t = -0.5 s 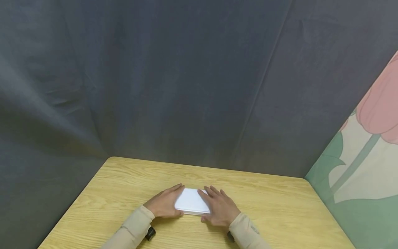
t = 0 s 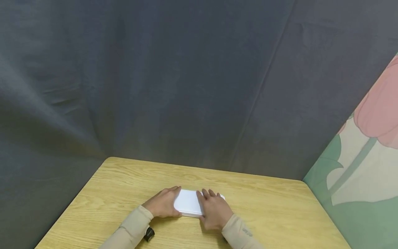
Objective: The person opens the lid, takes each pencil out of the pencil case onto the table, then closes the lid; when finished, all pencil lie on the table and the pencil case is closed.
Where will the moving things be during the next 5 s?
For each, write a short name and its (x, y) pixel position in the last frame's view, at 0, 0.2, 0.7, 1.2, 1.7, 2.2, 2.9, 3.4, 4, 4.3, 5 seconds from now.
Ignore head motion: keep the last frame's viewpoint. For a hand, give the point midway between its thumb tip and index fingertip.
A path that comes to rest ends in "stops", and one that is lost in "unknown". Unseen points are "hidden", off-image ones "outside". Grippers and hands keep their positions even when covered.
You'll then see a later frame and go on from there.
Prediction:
white pencil case with hinged lid: (198, 203) (198, 203) (197, 204) (198, 205) (199, 202) (199, 196) stops
left hand: (185, 201) (186, 201) (183, 196) (180, 204) (182, 207) (181, 208) (180, 211) (181, 208) (181, 209) stops
right hand: (203, 204) (204, 204) (204, 202) (205, 198) (208, 185) (210, 172) (214, 183) (215, 199) (213, 201) (214, 202) (212, 199)

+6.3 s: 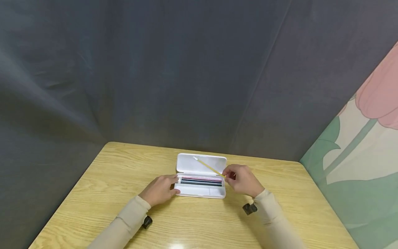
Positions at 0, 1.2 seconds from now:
yellow pencil: (210, 167) (233, 182)
right hand: (230, 177) (242, 186)

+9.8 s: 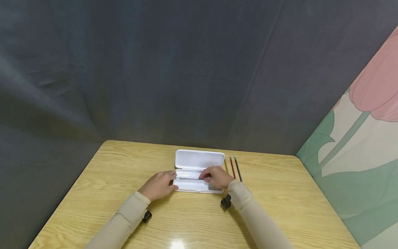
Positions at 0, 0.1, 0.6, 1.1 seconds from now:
dark green pencil: (197, 179) (197, 179) (199, 177) (218, 161)
right hand: (207, 180) (207, 180) (210, 179) (225, 164)

